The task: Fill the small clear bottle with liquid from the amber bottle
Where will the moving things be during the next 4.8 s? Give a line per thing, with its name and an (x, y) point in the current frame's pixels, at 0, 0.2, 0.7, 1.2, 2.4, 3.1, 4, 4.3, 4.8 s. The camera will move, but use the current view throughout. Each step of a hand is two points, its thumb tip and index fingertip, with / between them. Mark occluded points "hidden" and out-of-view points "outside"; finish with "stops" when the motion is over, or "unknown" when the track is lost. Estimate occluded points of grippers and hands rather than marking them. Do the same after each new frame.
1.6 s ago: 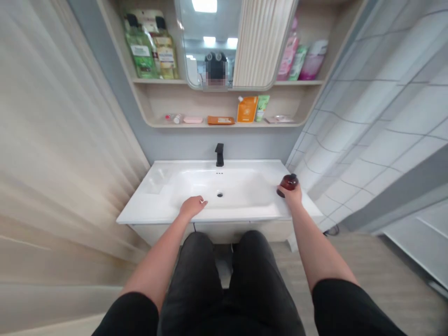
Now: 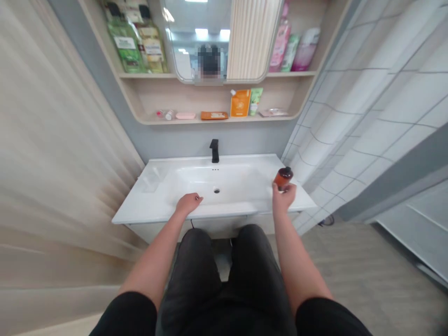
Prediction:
amber bottle: (282, 178) (281, 179) (214, 197) (143, 197) (139, 198) stops
black bottle cap: (288, 170) (287, 170) (214, 190) (133, 191) hidden (130, 188) stops
small clear bottle: (148, 183) (148, 183) (148, 183) hidden hidden (217, 199) stops
white pump top: (142, 176) (142, 176) (142, 176) hidden hidden (214, 193) stops
left hand: (202, 198)/(199, 200) (202, 198)/(200, 200) (216, 199)/(211, 184) (151, 189)/(137, 186) (159, 166)/(151, 168) (216, 193)/(217, 190) (220, 199)/(216, 191) stops
right hand: (271, 183)/(280, 184) (276, 180)/(291, 176) (212, 206)/(217, 191) (233, 194)/(232, 192) (243, 192)/(250, 196) (213, 208)/(217, 194) stops

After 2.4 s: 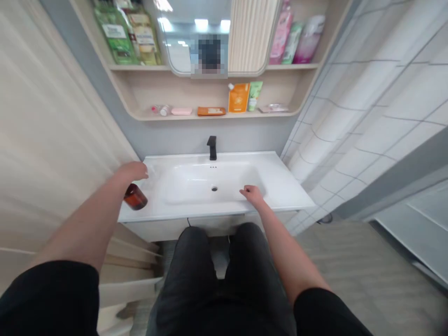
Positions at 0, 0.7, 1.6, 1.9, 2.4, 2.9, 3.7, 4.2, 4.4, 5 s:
small clear bottle: hidden (214, 199) (213, 198) (213, 199) (213, 198) (215, 198) (219, 193) (220, 192) (220, 193) (286, 185)
white pump top: hidden (211, 192) (210, 192) (210, 193) (210, 192) (205, 188) (159, 201) (152, 205) stops
left hand: (155, 164)/(146, 166) (213, 192)/(214, 190) (217, 199)/(213, 190) (217, 198)/(212, 190) (217, 198)/(214, 191) (207, 190)/(207, 187) (162, 202)/(159, 198) (157, 213)/(157, 206) (157, 212)/(158, 206) unknown
right hand: (242, 191)/(248, 195) (210, 208)/(214, 193) (207, 209)/(213, 195) (208, 210)/(213, 194) (208, 209)/(213, 195) (209, 209)/(215, 195) (214, 198)/(222, 187) (214, 199)/(222, 188) (213, 200)/(221, 188) (275, 181)/(288, 182)

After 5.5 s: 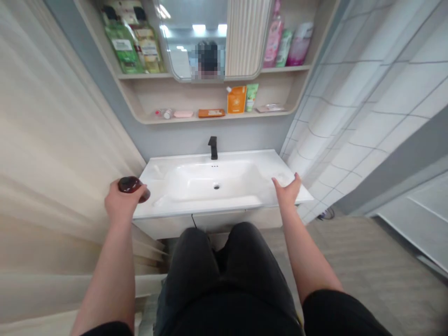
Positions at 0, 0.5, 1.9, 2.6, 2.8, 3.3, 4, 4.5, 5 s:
amber bottle: (134, 189) (220, 222) (224, 222) (225, 218) (227, 216) (232, 213) (224, 209) (210, 199) (192, 182)
black bottle cap: (124, 183) (217, 211) (221, 213) hidden hidden hidden (146, 194) stops
left hand: (148, 187)/(126, 182) (224, 219)/(222, 203) (224, 216)/(223, 204) (154, 193)/(150, 192) (141, 192)/(135, 194) (145, 194)/(139, 195) (189, 201)/(186, 194) (220, 207)/(211, 193) (201, 186)/(191, 179)
right hand: (271, 178)/(288, 173) (208, 241)/(210, 218) (216, 240)/(219, 214) (216, 235)/(220, 211) (217, 232)/(222, 208) (221, 226)/(227, 205) (213, 225)/(220, 202) (214, 217)/(224, 190) (272, 181)/(290, 170)

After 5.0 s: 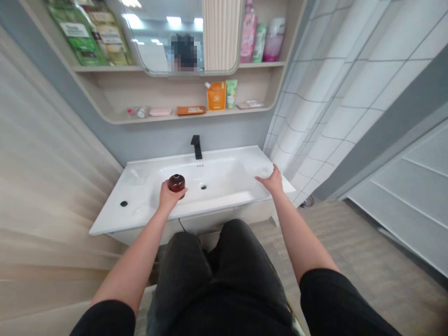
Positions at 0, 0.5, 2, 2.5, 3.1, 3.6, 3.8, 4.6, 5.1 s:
amber bottle: (176, 185) (179, 184) (186, 189) stops
small clear bottle: (265, 174) (216, 184) (204, 188) stops
left hand: (186, 189)/(175, 182) (187, 189)/(178, 182) (189, 195)/(187, 185) stops
right hand: (257, 177)/(273, 165) (213, 189)/(215, 176) (202, 196)/(202, 183) stops

